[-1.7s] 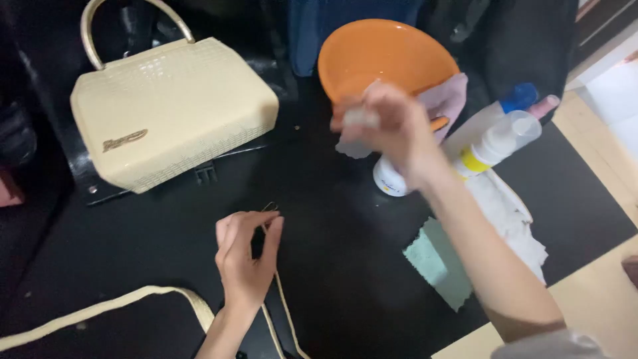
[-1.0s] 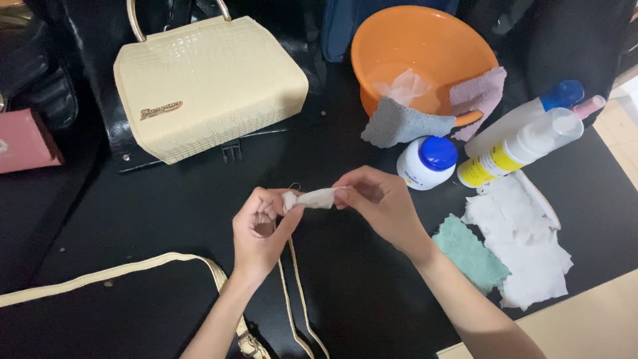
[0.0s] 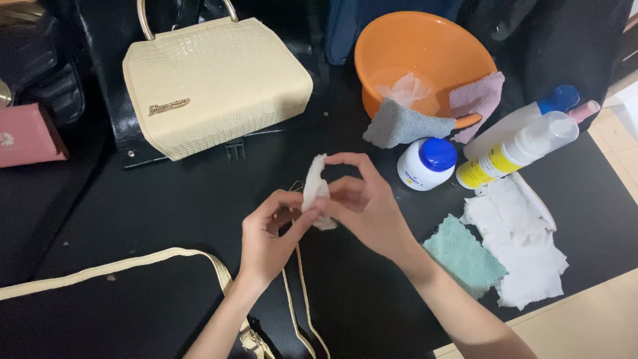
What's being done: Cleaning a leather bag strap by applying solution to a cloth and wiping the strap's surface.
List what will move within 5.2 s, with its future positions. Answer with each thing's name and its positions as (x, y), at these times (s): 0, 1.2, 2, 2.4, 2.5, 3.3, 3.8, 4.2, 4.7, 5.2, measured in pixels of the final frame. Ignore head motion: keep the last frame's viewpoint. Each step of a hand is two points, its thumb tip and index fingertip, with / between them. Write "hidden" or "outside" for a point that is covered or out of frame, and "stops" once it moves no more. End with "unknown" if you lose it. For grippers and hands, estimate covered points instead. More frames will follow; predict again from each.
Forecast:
small white wipe: (316, 189) (320, 221) (436, 109) (463, 51) (452, 18) (440, 55) (454, 42) (463, 51) (438, 60) (461, 38)
left hand: (320, 212)/(313, 199) (321, 218)/(322, 200) (454, 123)/(454, 39) (434, 35)/(442, 79) (424, 7)/(433, 48) (436, 47)/(428, 77) (441, 37)/(444, 34) (439, 29)/(466, 19) (428, 50)/(420, 77) (459, 23)/(464, 23)
right hand: (312, 206)/(326, 163) (342, 214)/(320, 198) (448, 105)/(444, 88) (510, 52)/(502, 48) (505, 52)/(492, 53) (459, 40)/(465, 52) (474, 48)/(463, 10) (471, 58)/(450, 77) (448, 54)/(461, 65) (488, 29)/(466, 36)

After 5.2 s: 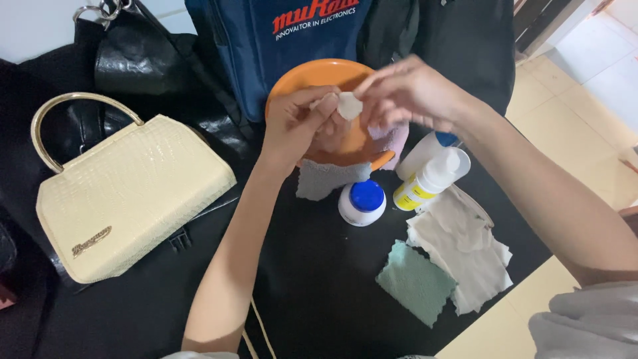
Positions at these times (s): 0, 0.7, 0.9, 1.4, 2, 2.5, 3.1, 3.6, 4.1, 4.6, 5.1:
small white wipe: (348, 105) (343, 126) (337, 126) (340, 116) (367, 118) (354, 117) (337, 125) (339, 87) (355, 128) (340, 116) (343, 119)
left hand: (337, 101)/(345, 93) (337, 128)/(343, 125) (321, 129)/(333, 134) (337, 114)/(343, 125) (345, 107)/(364, 102) (346, 128)/(343, 128) (328, 132)/(339, 139) (330, 99)/(324, 80) (348, 115)/(367, 106) (332, 110)/(342, 134) (329, 105)/(333, 100)
right hand: (369, 91)/(354, 97) (357, 140)/(353, 129) (346, 133)/(363, 135) (344, 135)/(362, 130) (366, 101)/(353, 132) (363, 126)/(351, 118) (348, 125)/(367, 129) (356, 95)/(364, 118) (364, 116)/(370, 150) (357, 114)/(347, 108) (339, 135)/(337, 89)

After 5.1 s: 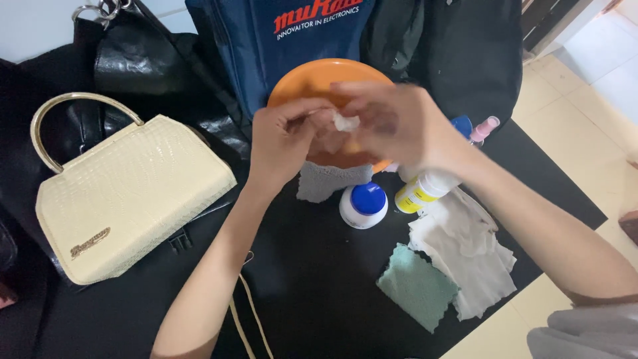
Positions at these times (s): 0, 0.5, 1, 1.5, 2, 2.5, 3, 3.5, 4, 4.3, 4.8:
small white wipe: (345, 122) (388, 172) (361, 132) (368, 107) (371, 179) (357, 105) (340, 121) (338, 122) (375, 84) (365, 153) (310, 219)
left hand: (331, 108)/(335, 102) (364, 149)/(380, 160) (344, 127)/(350, 136) (357, 117)/(363, 121) (359, 164)/(365, 152) (352, 99)/(342, 124) (324, 124)/(329, 135) (320, 129)/(338, 133) (360, 107)/(360, 89) (351, 166)/(352, 151) (289, 214)/(292, 206)
right hand: (341, 138)/(339, 91) (387, 149)/(385, 210) (373, 131)/(398, 152) (381, 120)/(378, 121) (376, 165)/(354, 207) (367, 113)/(358, 108) (353, 128)/(369, 128) (352, 124)/(369, 126) (372, 111)/(369, 90) (364, 166)/(357, 161) (329, 226)/(331, 257)

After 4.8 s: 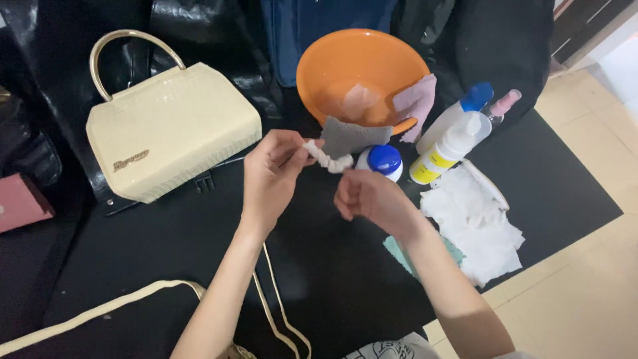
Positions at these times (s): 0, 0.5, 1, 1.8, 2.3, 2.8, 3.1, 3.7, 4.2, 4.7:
small white wipe: (328, 159) (316, 194) (305, 195) (281, 202) (253, 207) (300, 226) (306, 217) (294, 219) (297, 229) (326, 200)
left hand: (309, 150)/(314, 141) (313, 183)/(311, 178) (318, 228)/(293, 181) (236, 183)/(240, 182) (198, 178)/(206, 178) (303, 211)/(297, 194) (282, 202)/(269, 178) (255, 199)/(262, 197) (292, 216)/(299, 223) (268, 191)/(278, 198)
right hand: (344, 170)/(343, 199) (321, 190)/(326, 185) (314, 188)/(312, 187) (303, 214)/(298, 199) (294, 237)/(287, 213) (302, 204)/(301, 202) (323, 185)/(313, 188) (320, 193)/(314, 195) (300, 260)/(292, 182) (366, 161)/(353, 174)

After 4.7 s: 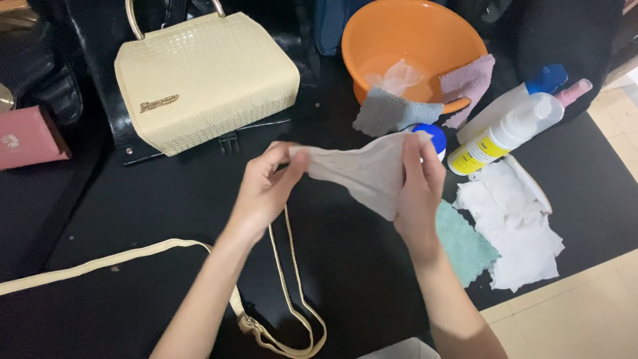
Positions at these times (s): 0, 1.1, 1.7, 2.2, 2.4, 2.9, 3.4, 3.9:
small white wipe: (365, 173) (349, 184) (326, 200) (348, 199) (366, 217) (551, 221) (514, 224) (519, 211)
left hand: (304, 154)/(313, 164) (295, 159)/(304, 168) (332, 185)/(339, 172) (314, 178)/(333, 171) (331, 180)/(354, 189) (352, 201)/(367, 198) (354, 210)/(364, 201) (352, 212)/(363, 204)
right hand: (416, 135)/(399, 147) (422, 140)/(396, 147) (388, 132)/(374, 123) (374, 189)/(364, 169) (382, 208)/(373, 186) (577, 200)/(559, 177) (519, 205)/(526, 188) (491, 224)/(489, 212)

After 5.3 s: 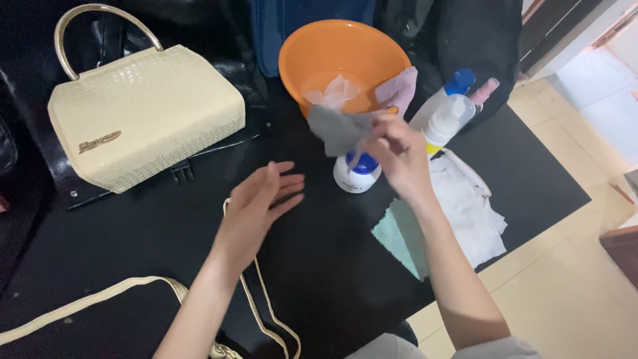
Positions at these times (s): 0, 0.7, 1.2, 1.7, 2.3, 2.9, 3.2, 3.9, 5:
gray cloth: (341, 130) (339, 159) (353, 97) (342, 52) (330, 52) (361, 33) (382, 30) (361, 72) (371, 35)
left hand: (272, 161)/(291, 164) (335, 147)/(335, 125) (360, 111)/(327, 56) (341, 61)/(343, 50) (338, 5)/(344, 38) (319, 30)/outside (419, 22)/outside (361, 57)/(373, 61) (360, 54)/(379, 50)
right hand: (366, 137)/(367, 148) (379, 160)/(372, 155) (367, 86)/(365, 65) (346, 69)/(348, 19) (363, 57)/(359, 54) (392, 40)/(292, 18) (396, 26)/(331, 1) (384, 42)/(344, 67) (370, 48)/(355, 34)

